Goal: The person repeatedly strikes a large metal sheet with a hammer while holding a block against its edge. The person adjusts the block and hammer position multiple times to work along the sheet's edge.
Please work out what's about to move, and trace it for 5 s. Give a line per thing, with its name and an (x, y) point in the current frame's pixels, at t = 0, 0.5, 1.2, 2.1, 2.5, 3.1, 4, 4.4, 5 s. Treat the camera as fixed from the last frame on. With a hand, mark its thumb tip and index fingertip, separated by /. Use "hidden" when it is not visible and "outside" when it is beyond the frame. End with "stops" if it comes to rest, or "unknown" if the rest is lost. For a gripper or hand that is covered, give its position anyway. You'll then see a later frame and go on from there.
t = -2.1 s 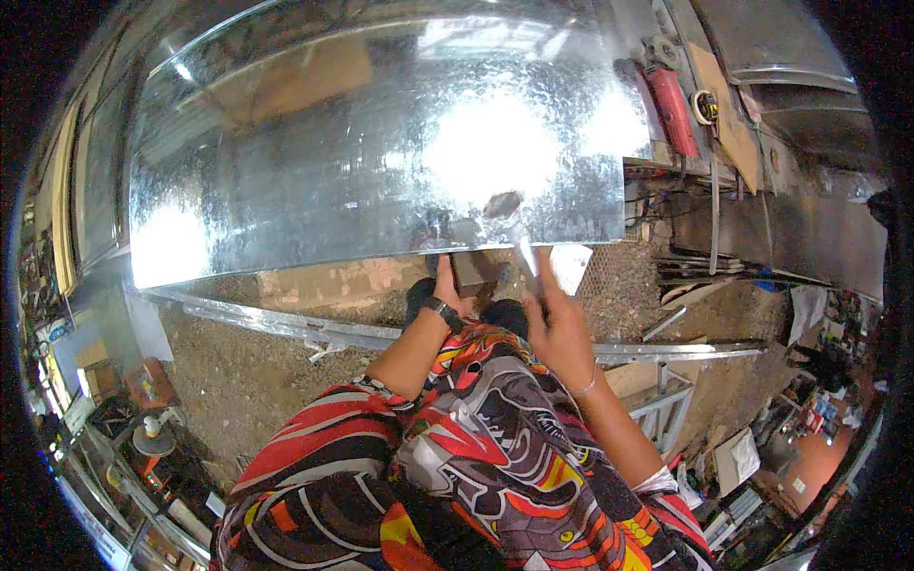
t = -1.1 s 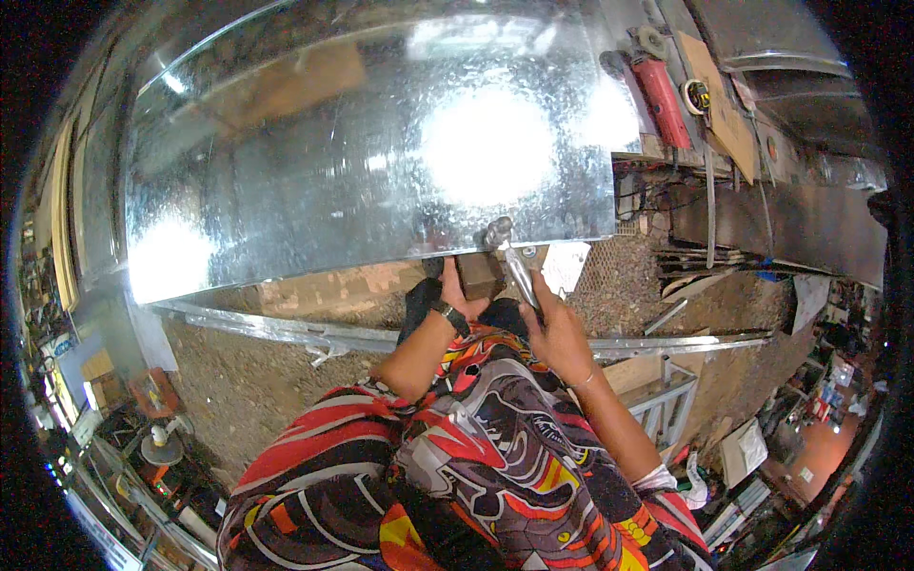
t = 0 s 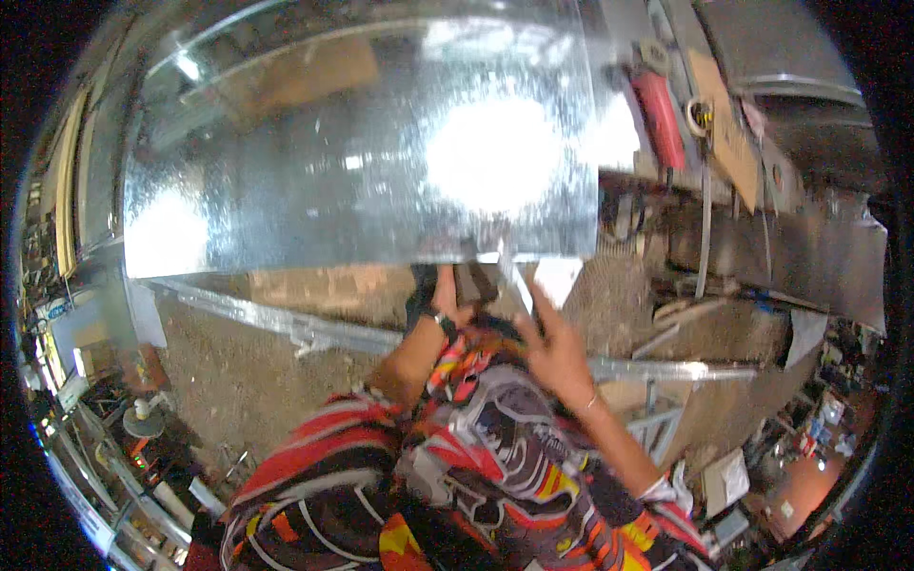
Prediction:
steel ball-peen hammer: (514, 280) (523, 273) (560, 224) (582, 224) (559, 236) (587, 220) (537, 238) (559, 274) (602, 251)
dark metal block: (476, 281) (481, 280) (475, 276) (496, 282) (497, 280) (486, 283) (474, 283) stops
left hand: (455, 247)/(485, 248) (458, 244)/(491, 247) (447, 250)/(481, 248) (474, 259)/(498, 257) (467, 252)/(492, 256) (460, 255)/(485, 257) (448, 255)/(475, 254) (452, 256)/(481, 258) (440, 268)/(468, 257)
right hand: (526, 311)/(538, 268) (534, 309)/(548, 269) (551, 288)/(571, 243) (580, 289)/(597, 247) (568, 292)/(576, 250) (585, 286)/(604, 238) (540, 297)/(556, 251) (547, 321)/(566, 282) (605, 297)/(613, 260)

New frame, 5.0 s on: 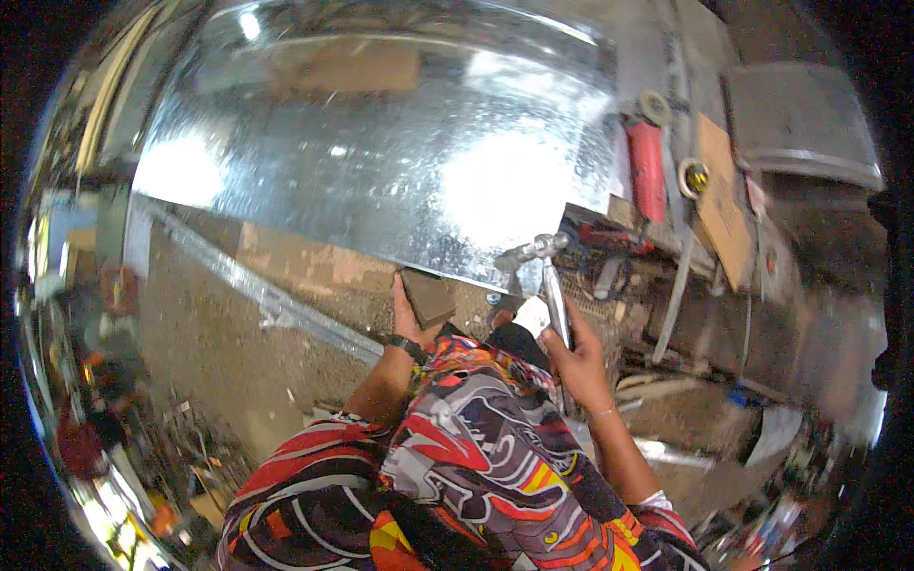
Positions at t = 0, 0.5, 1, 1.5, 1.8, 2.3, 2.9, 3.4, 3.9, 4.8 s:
steel ball-peen hammer: (553, 288) (545, 280) (540, 219) (534, 227) (506, 265) (538, 244) (553, 256) (542, 275) (536, 290) (553, 284)
dark metal block: (427, 295) (480, 301) (457, 294) (454, 292) (455, 295) (462, 301) (479, 305) (477, 307) (484, 305) (486, 310)
left hand: (395, 276)/(425, 272) (438, 300)/(458, 282) (419, 290)/(445, 274) (415, 287)/(440, 272) (415, 287)/(438, 271) (421, 291)/(446, 276) (439, 292)/(466, 276) (440, 300)/(468, 287) (447, 299)/(471, 281) (447, 299)/(470, 283)
right hand: (546, 335)/(564, 300) (557, 314)/(553, 280) (539, 284)/(542, 246) (532, 289)/(537, 244) (527, 308)/(527, 266) (545, 296)/(550, 256) (555, 310)/(557, 268) (554, 320)/(554, 276) (558, 319)/(557, 278) (571, 326)/(568, 288)

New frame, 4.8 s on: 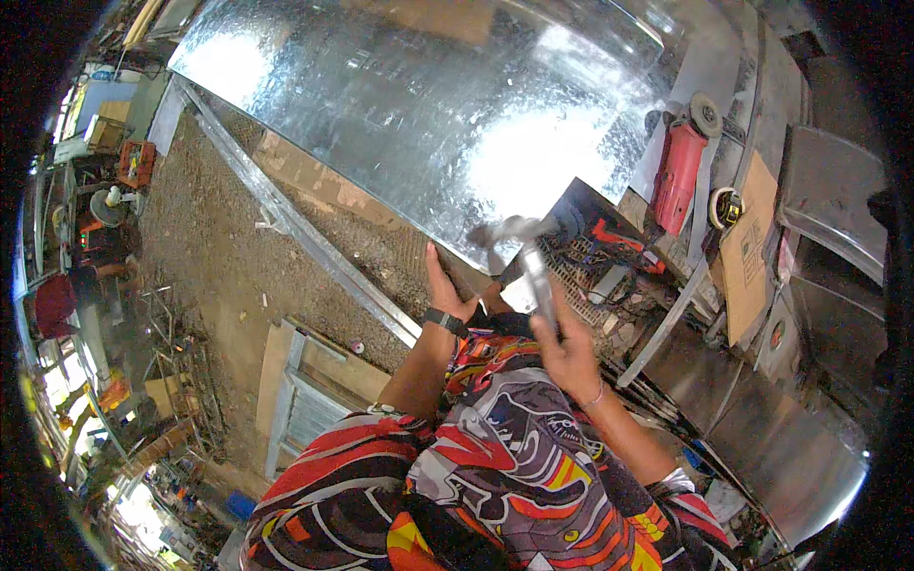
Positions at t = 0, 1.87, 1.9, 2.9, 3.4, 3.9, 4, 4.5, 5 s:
steel ball-peen hammer: (536, 270) (547, 257) (539, 265) (521, 264) (500, 281) (506, 284) (525, 280) (592, 264) (586, 245)
large shiny metal sheet: (414, 89) (414, 89) (414, 89) (414, 89) (414, 89) (412, 90) (415, 92) (414, 53) (387, 36)
left hand: (426, 245)/(457, 237) (442, 235)/(468, 229) (443, 236)/(469, 231) (433, 235)/(462, 218) (429, 229)/(456, 212) (427, 234)/(456, 217) (429, 232)/(455, 214) (362, 230)/(392, 217) (409, 165)/(432, 171)
right hand: (537, 321)/(551, 280) (545, 304)/(562, 263) (540, 312)/(555, 272) (534, 310)/(553, 267) (526, 317)/(536, 276) (521, 328)/(529, 288) (534, 317)/(547, 279) (571, 299)/(586, 286) (561, 276)/(578, 271)

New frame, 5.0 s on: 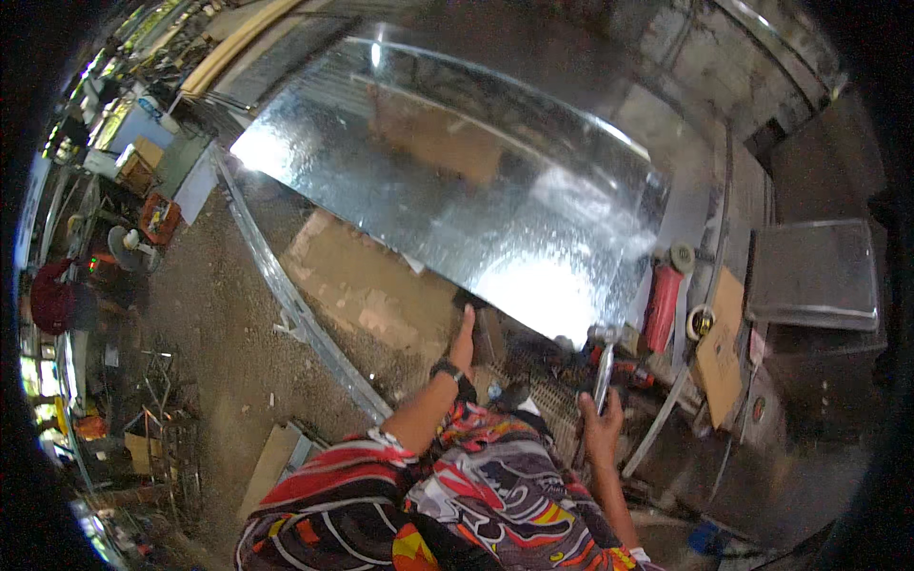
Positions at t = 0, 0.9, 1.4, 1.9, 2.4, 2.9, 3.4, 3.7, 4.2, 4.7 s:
steel ball-peen hammer: (604, 371) (565, 424) (571, 278) (516, 249) (531, 254) (531, 254) (531, 254) (531, 254) (531, 254) (546, 267)
dark metal block: hidden (377, 323) (448, 185) (434, 212) (447, 193) (447, 193) (447, 193) (447, 193) (447, 193) (375, 199)
large shiny metal sheet: (443, 188) (473, 173) (473, 173) (473, 173) (473, 173) (459, 180) (427, 176) (437, 177) (435, 195) (435, 195)
left hand: (469, 311)/(477, 315) (390, 322)/(369, 294) (463, 217)/(460, 178) (429, 235)/(436, 193) (384, 180)/(374, 150) (324, 187)/(322, 192) (321, 210)/(321, 205) (332, 210)/(330, 210) (314, 216)/(308, 217) (453, 246)/(486, 202)
right hand: (585, 397)/(596, 392) (548, 430)/(553, 431) (551, 331)/(567, 315) (510, 270)/(518, 257) (471, 288)/(490, 283) (507, 309)/(496, 304) (519, 344)/(507, 343) (525, 342)/(518, 348) (498, 333)/(489, 340) (548, 297)/(567, 289)

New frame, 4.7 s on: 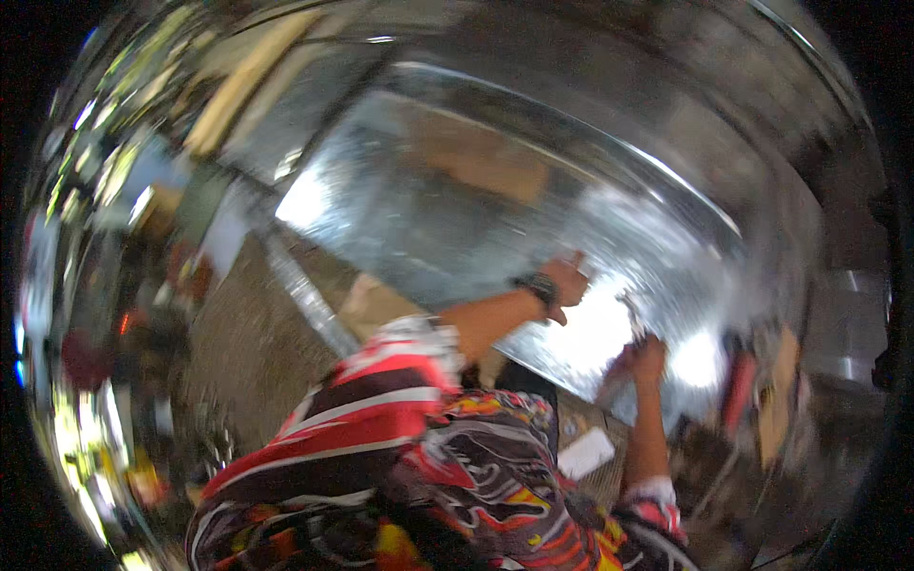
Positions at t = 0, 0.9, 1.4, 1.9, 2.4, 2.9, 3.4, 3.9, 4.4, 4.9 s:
steel ball-peen hammer: (637, 325) (570, 303) (327, 223) (287, 215) (289, 198) (285, 220) (297, 231) (286, 224) (304, 222) (314, 209)
dark metal block: (481, 283) (348, 311) (309, 261) (318, 247) (315, 247) (316, 250) (327, 262) (329, 269) (333, 276) (336, 275)
left hand: (565, 324)/(590, 276) (303, 294)/(342, 284) (283, 254)/(301, 251) (297, 233)/(312, 225) (294, 231)/(310, 224) (293, 238)/(311, 230) (305, 248)/(326, 243) (308, 252)/(327, 250) (312, 253)/(333, 251) (313, 255)/(336, 251)
right hand: (635, 347)/(650, 338) (577, 278)/(578, 277) (353, 250)/(364, 245) (303, 237)/(317, 229) (304, 220)/(321, 214) (304, 235)/(324, 223) (316, 256)/(332, 242) (309, 257)/(323, 240) (322, 257)/(336, 260) (327, 249)/(342, 257)

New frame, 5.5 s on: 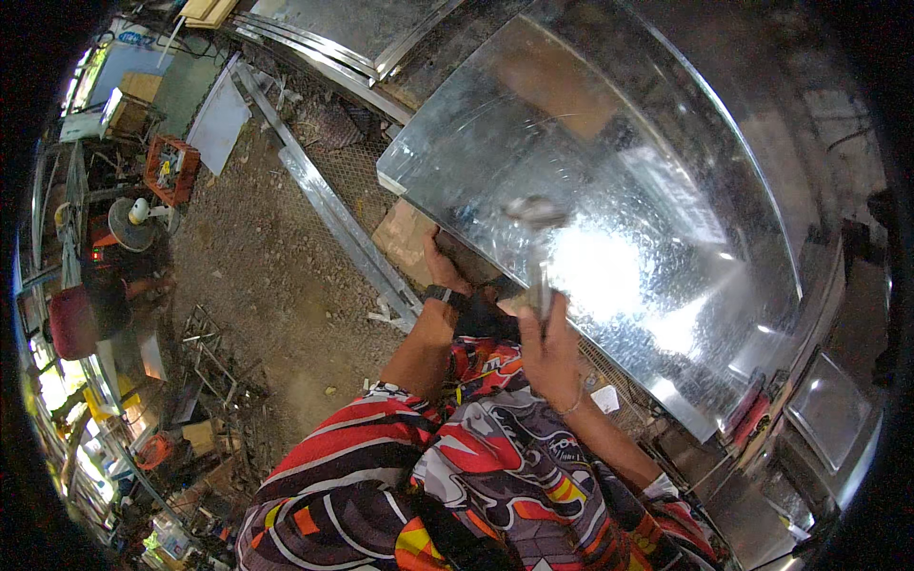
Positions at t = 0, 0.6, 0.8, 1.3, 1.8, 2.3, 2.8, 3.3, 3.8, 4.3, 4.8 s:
steel ball-peen hammer: (540, 271) (540, 290) (558, 244) (515, 266) (502, 257) (523, 285) (536, 293) (554, 284) (547, 289) (553, 313) (531, 320)
dark metal block: (466, 258) (471, 268) (472, 261) (466, 244) (448, 234) (479, 261) (478, 266) (494, 276) (480, 268) (495, 279) (491, 283)
left hand: (434, 224)/(467, 217) (439, 231)/(472, 227) (435, 229)/(469, 225) (436, 214)/(467, 209) (418, 202)/(447, 196) (455, 216)/(483, 216) (454, 224)/(484, 220) (468, 231)/(504, 231) (450, 227)/(478, 221) (471, 231)/(502, 228) (469, 235)/(503, 234)
right hand: (527, 308)/(538, 296) (534, 319)/(546, 313) (538, 293)/(546, 290) (506, 298)/(522, 284) (491, 299)/(505, 289) (511, 317)/(524, 313) (526, 331)/(538, 316) (531, 327)/(546, 313) (526, 329)/(540, 316) (536, 349)/(548, 338) (518, 360)/(531, 351)

